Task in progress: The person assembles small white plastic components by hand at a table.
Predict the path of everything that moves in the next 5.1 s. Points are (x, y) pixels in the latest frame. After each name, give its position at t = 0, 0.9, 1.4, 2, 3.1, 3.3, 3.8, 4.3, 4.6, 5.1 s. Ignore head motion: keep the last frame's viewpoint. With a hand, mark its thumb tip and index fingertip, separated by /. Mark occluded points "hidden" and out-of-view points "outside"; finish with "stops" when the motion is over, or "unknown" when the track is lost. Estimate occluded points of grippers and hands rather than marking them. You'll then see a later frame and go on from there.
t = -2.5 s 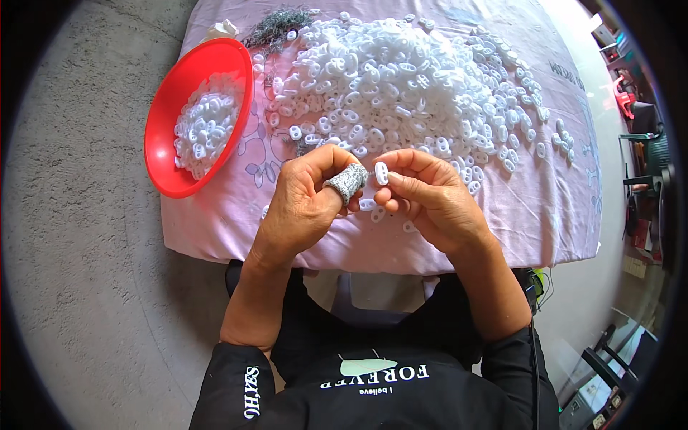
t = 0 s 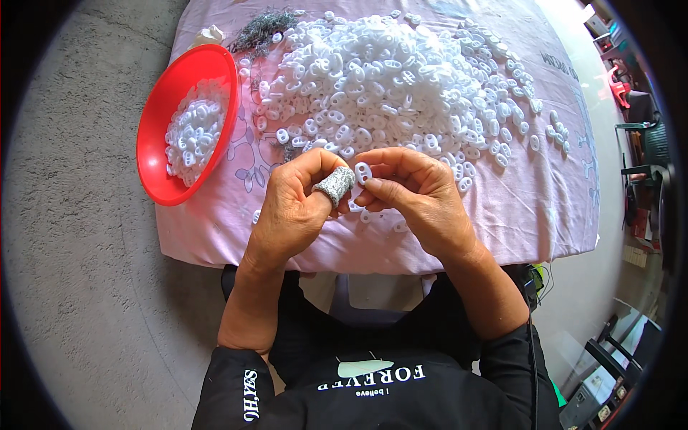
white oval plastic clip half: (363, 173) (362, 175) (362, 176) (367, 173) (363, 177) (364, 177) (364, 175) (366, 182) (361, 195) (361, 193)
white oval plastic clip half: hidden hidden hidden (354, 185) hidden hidden (358, 183) (360, 191) (356, 202) (359, 202)
left hand: (344, 173)/(349, 181) (345, 177)/(351, 179) (347, 180)/(355, 181) (338, 174)/(347, 179) (345, 174)/(354, 185) (345, 175)/(355, 187) (342, 185)/(353, 189) (359, 211)/(363, 169) (360, 216)/(369, 182) (365, 212)/(367, 182)
right hand: (370, 181)/(359, 162) (369, 182)/(359, 167) (368, 184)/(359, 168) (374, 178)/(363, 163) (368, 184)/(360, 168) (369, 187)/(361, 170) (375, 178)/(359, 164) (375, 184)/(371, 170) (372, 194)/(371, 180) (375, 189)/(370, 177)

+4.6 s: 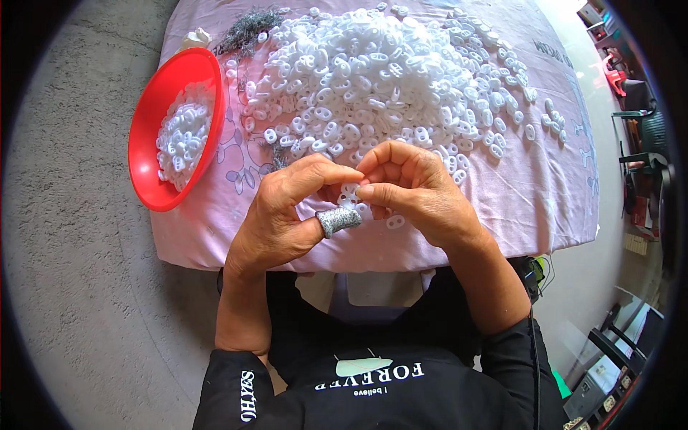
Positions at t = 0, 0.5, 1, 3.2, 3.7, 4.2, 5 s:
white oval plastic clip half: (351, 192) (351, 190) (351, 191) (343, 180) hidden hidden hidden
white oval plastic clip half: (346, 200) (350, 200) (351, 199) (339, 185) hidden hidden hidden
white oval plastic clip half: hidden hidden hidden hidden (323, 186) (334, 185) (350, 183)
left hand: (351, 213)/(359, 178) (357, 210)/(357, 179) (360, 209)/(357, 180) (348, 199)/(348, 173) (193, 160)/(183, 130) (302, 193)/(318, 179) (312, 186)/(327, 170)
right hand: (363, 191)/(361, 177) (365, 186)/(360, 174) (364, 187)/(361, 173) (370, 175)/(362, 168) (389, 152)/(375, 148) (393, 147)/(381, 147) (360, 181)/(352, 179)

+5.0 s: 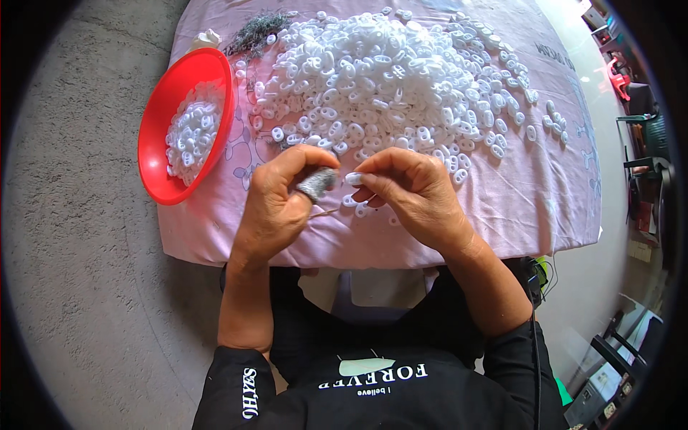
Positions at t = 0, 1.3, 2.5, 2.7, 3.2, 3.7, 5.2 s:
white oval plastic clip half: (354, 178) hidden hidden hidden hidden (348, 186) (377, 176)
small metal spring: hidden (339, 184) (343, 187) (345, 186) (346, 185) hidden (371, 160)
left hand: (317, 183)/(332, 167) (305, 197)/(320, 184) (323, 198)/(332, 187) (318, 198)/(325, 187) (309, 197)/(327, 178) (316, 188)/(326, 173) (302, 180)/(321, 163)
right hand: (364, 178)/(356, 176) (355, 188)/(358, 185) (355, 192)/(356, 190) (354, 189)/(356, 182) (354, 187)/(352, 190) (356, 186)/(342, 177) (378, 163)/(377, 165)

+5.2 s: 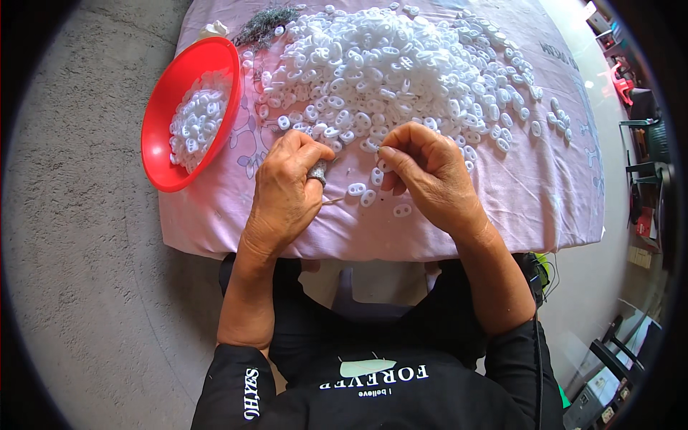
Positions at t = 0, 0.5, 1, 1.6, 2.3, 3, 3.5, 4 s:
left hand: (306, 169)/(327, 153) (308, 172)/(333, 141) (306, 170)/(328, 152) (302, 179)/(329, 161) (306, 179)/(331, 165) (307, 180)/(328, 162) (322, 192)/(345, 173) (343, 167)/(369, 140)

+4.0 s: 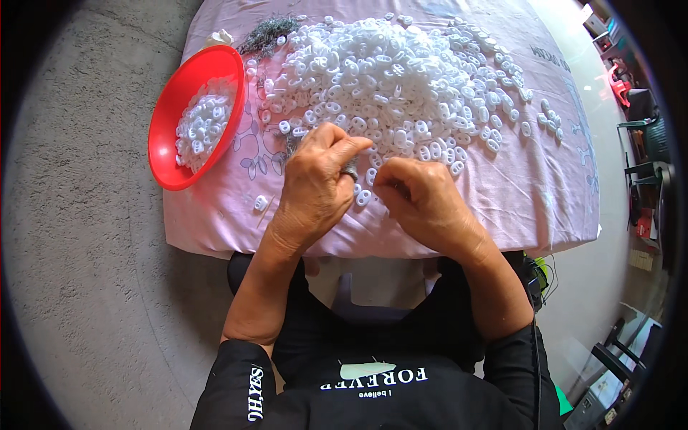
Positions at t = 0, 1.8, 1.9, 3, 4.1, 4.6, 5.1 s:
left hand: (339, 169)/(363, 143) (398, 135)/(423, 124) (404, 138)/(428, 127) (379, 107)/(397, 95) (351, 135)/(381, 129) (357, 169)/(387, 167) (349, 138)/(377, 115)
right hand: (386, 188)/(388, 187) (374, 269)/(369, 266) (373, 271)/(368, 269) (361, 274)/(357, 274) (353, 265)/(348, 264) (353, 267)/(348, 264) (350, 281)/(348, 278)

